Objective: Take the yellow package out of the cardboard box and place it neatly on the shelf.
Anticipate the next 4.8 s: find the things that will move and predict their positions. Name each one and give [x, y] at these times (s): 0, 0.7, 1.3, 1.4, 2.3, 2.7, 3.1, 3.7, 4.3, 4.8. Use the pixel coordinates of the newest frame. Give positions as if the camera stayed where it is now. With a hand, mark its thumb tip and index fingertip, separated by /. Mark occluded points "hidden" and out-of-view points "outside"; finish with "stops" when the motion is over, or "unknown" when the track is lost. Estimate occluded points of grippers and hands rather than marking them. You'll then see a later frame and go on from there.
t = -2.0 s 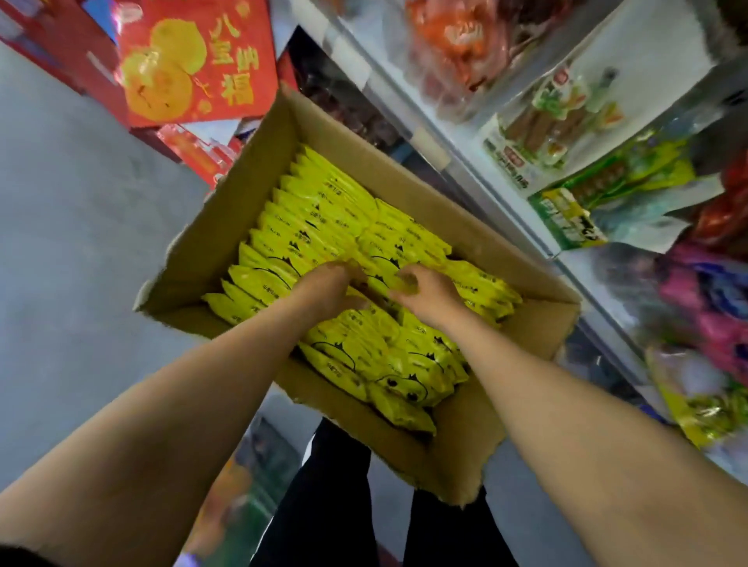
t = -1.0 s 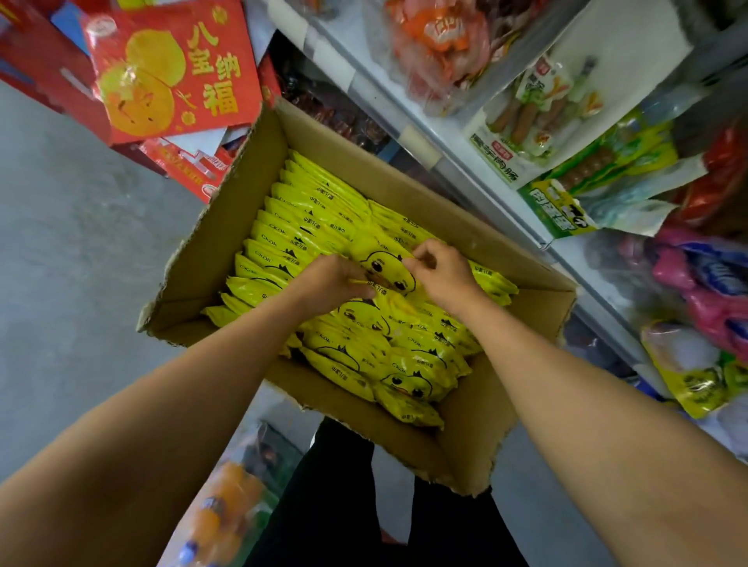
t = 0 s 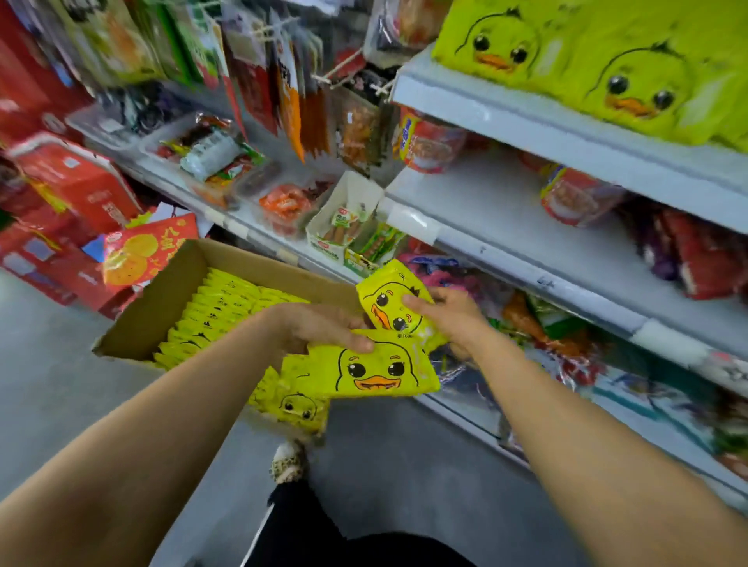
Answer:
yellow duck wipes pack: [374, 366] outside outside outside outside outside outside hidden hidden hidden
yellow duck wipes pack: [400, 304] outside outside outside outside outside outside outside outside outside
left hand: [375, 355]/[376, 350] outside outside outside outside outside outside outside outside outside
right hand: [401, 302]/[405, 298] outside outside outside outside outside outside outside outside outside

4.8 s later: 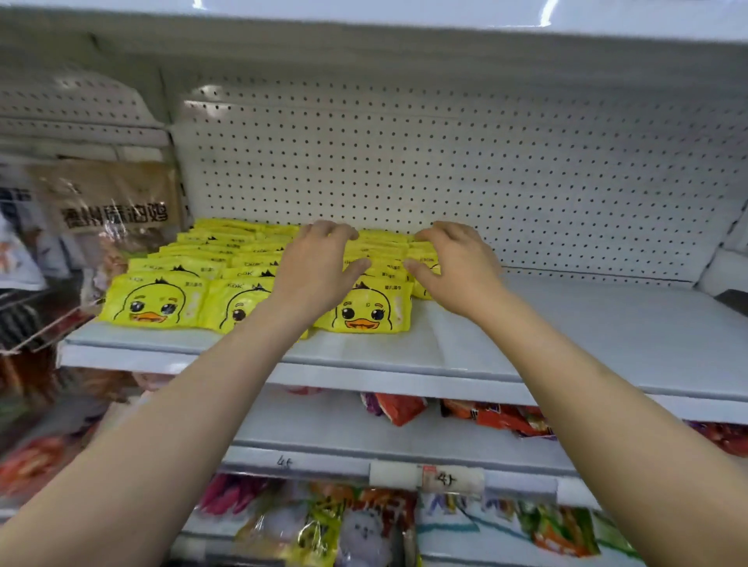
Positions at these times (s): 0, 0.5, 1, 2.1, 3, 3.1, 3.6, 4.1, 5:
yellow duck wipes pack: hidden hidden hidden outside outside outside outside outside [351, 457]
yellow duck wipes pack: hidden hidden hidden outside outside outside outside [21, 538] [435, 318]
left hand: [366, 261]/[352, 235] [203, 391]/[175, 346] outside outside outside outside outside outside [344, 444]/[331, 433]
right hand: [407, 259]/[419, 233] [271, 372]/[280, 318] outside outside outside outside outside [47, 511]/[56, 530] [435, 299]/[432, 307]

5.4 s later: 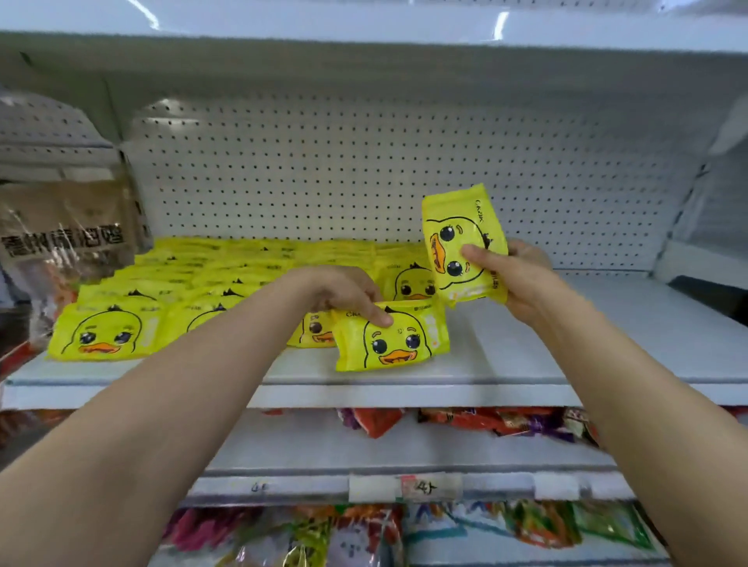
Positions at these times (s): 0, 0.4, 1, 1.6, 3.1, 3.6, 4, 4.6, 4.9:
yellow duck wipes pack: [392, 336] [421, 302] [420, 289] [404, 291] hidden hidden hidden hidden hidden
yellow duck wipes pack: [464, 246] [488, 248] [478, 249] [458, 276] [425, 302] stops
left hand: [393, 322]/[379, 315] [427, 289]/[417, 276] [413, 285]/[403, 262] [418, 222]/[410, 226] [328, 283]/[292, 255] outside outside outside outside
right hand: [460, 255]/[465, 248] [486, 256]/[496, 246] [481, 254]/[488, 242] [461, 281]/[460, 264] [376, 260]/[373, 231] [53, 408]/[70, 348] outside outside outside

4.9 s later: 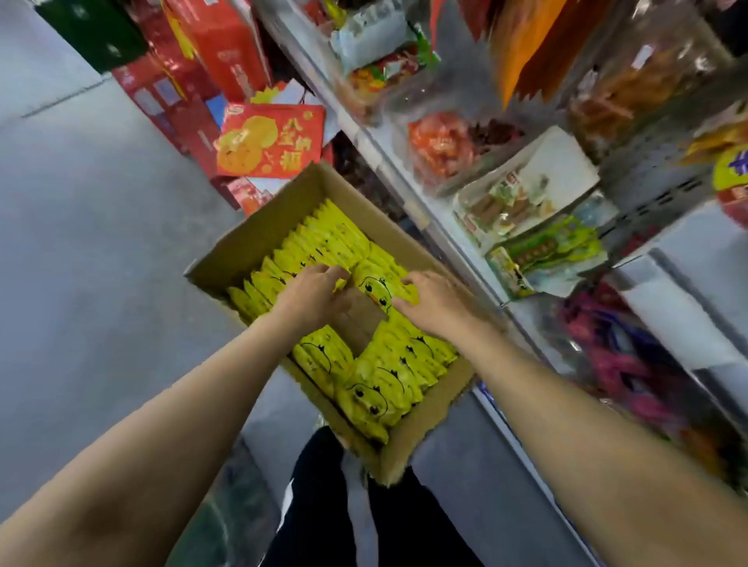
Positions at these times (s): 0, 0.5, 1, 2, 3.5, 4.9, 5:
yellow duck wipes pack: hidden [337, 356] [341, 352] [337, 349] outside outside outside
left hand: [352, 303]/[345, 275] [347, 350]/[349, 332] [340, 338]/[341, 336] [355, 322]/[347, 332] unknown
right hand: [392, 301]/[405, 283] [386, 349]/[396, 343] [392, 341]/[402, 337] [414, 303]/[413, 307] unknown

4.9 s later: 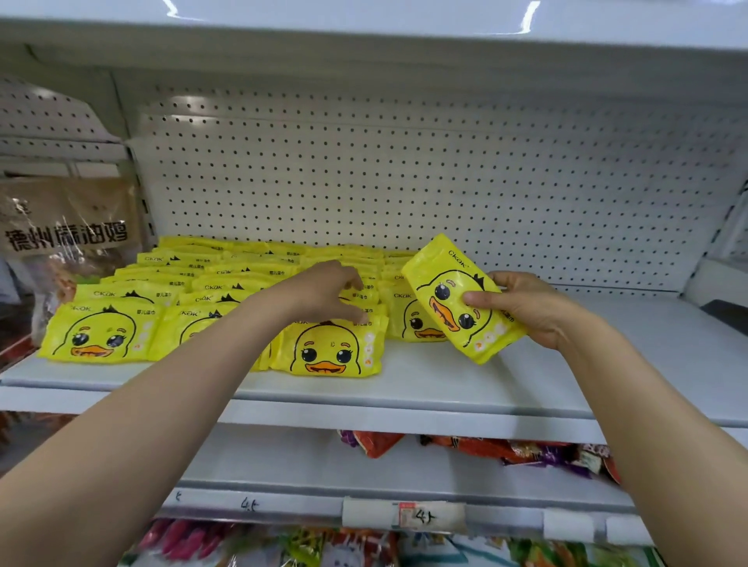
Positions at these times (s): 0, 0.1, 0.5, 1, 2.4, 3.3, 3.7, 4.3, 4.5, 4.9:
yellow duck wipes pack: [462, 298] [464, 302] [457, 319] [438, 324] [435, 336] stops
left hand: [366, 320]/[361, 286] [396, 298]/[391, 262] [441, 308]/[439, 282] [422, 314]/[412, 295] [164, 333]/[137, 278] outside outside outside outside outside
right hand: [463, 301]/[461, 292] [467, 302]/[463, 295] [455, 315]/[457, 302] [439, 320]/[438, 296] [222, 308]/[234, 267] outside outside outside outside outside

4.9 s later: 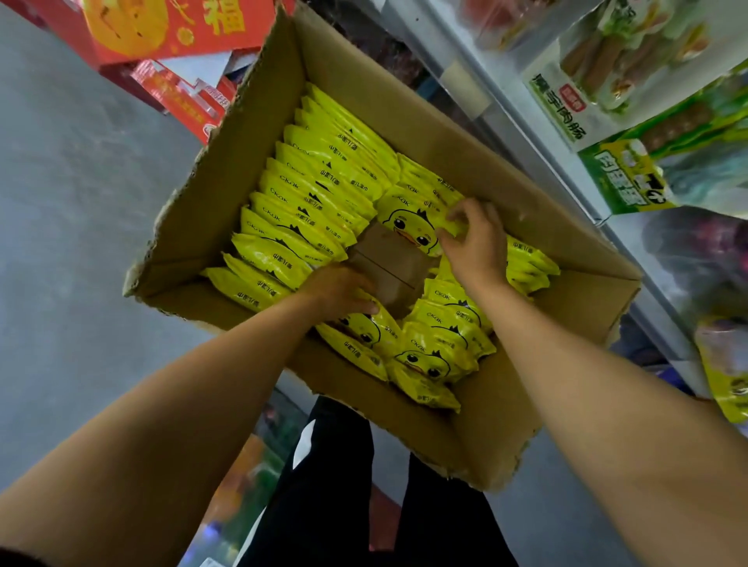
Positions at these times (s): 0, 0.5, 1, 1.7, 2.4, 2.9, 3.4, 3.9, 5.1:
yellow duck wipes pack: [367, 324] [366, 324] [364, 324] [384, 310] outside hidden hidden hidden hidden
yellow duck wipes pack: [416, 222] [413, 226] [421, 236] [468, 267] outside hidden hidden hidden hidden
left hand: [378, 309]/[373, 289] [378, 309]/[374, 291] [378, 311]/[372, 293] [378, 318]/[371, 294] outside unknown
right hand: [436, 234]/[445, 217] [431, 239]/[437, 232] [461, 230]/[463, 229] [471, 294]/[469, 277] outside unknown

